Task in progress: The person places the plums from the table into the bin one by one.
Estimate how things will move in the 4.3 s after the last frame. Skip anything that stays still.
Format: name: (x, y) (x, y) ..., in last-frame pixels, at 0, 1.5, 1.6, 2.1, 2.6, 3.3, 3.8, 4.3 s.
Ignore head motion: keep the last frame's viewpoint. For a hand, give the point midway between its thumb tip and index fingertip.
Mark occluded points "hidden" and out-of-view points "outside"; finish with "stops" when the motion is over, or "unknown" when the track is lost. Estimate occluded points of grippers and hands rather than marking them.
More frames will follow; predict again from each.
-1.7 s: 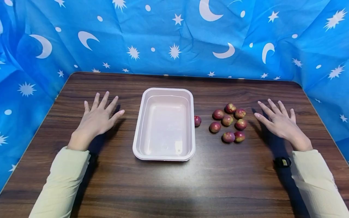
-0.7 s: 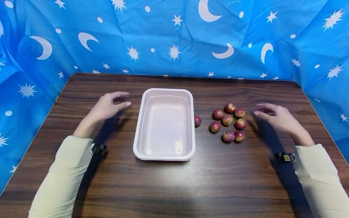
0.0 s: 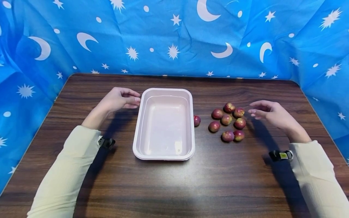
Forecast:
red-yellow plum: (238, 113) (238, 112) (238, 111) (240, 109) (240, 105) (232, 91) (221, 89) (204, 95)
right hand: (251, 108) (239, 108) (239, 108) (240, 105) (241, 99) (232, 86) (221, 84) (203, 90)

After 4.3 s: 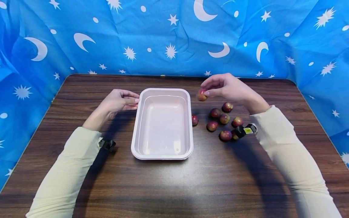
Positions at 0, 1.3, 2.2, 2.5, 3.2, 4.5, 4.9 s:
red-yellow plum: (202, 95) (150, 136) stops
right hand: (201, 90) (192, 101) (223, 100) (231, 104) (242, 114) (239, 119) (239, 118)

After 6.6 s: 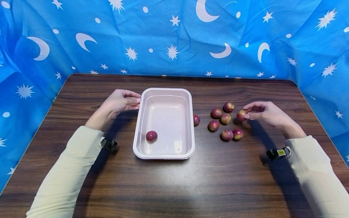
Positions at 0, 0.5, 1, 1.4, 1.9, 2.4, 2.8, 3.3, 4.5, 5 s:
red-yellow plum: (242, 115) (240, 108) (235, 103) (230, 101) (223, 95) (216, 91) (208, 89) (197, 91) (152, 125) (152, 125)
right hand: (244, 112) (241, 105) (235, 100) (230, 97) (223, 93) (215, 88) (207, 85) (195, 88) (183, 95) (188, 94)

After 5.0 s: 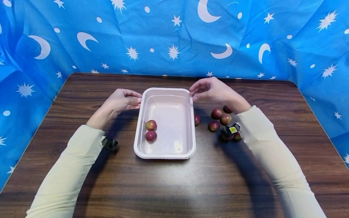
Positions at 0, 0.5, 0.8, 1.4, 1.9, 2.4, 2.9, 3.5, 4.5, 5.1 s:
right hand: (189, 95) (198, 94) (204, 94) (217, 95) (228, 102) (235, 109) (237, 119) (239, 128) (239, 132) (242, 129)

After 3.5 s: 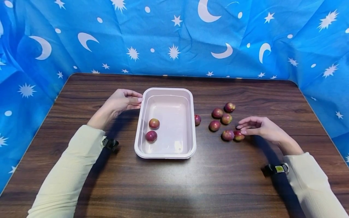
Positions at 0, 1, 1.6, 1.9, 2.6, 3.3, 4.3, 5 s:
red-yellow plum: (239, 135) (239, 136) (241, 134) (241, 132) (241, 126) (238, 119) (228, 108) (219, 103)
right hand: (239, 128) (240, 131) (242, 129) (243, 128) (243, 121) (240, 114) (229, 103) (219, 99)

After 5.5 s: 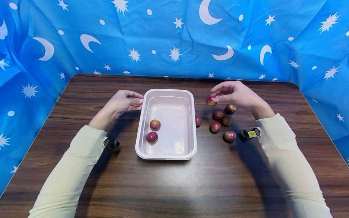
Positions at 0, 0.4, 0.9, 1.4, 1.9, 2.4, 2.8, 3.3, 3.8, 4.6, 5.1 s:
red-yellow plum: (212, 101) (205, 98) (193, 101) (187, 103) (167, 120) stops
right hand: (211, 95) (203, 93) (192, 95) (185, 98) (187, 99) (190, 99) (196, 98) (205, 98) (216, 97) (229, 98) (233, 99)

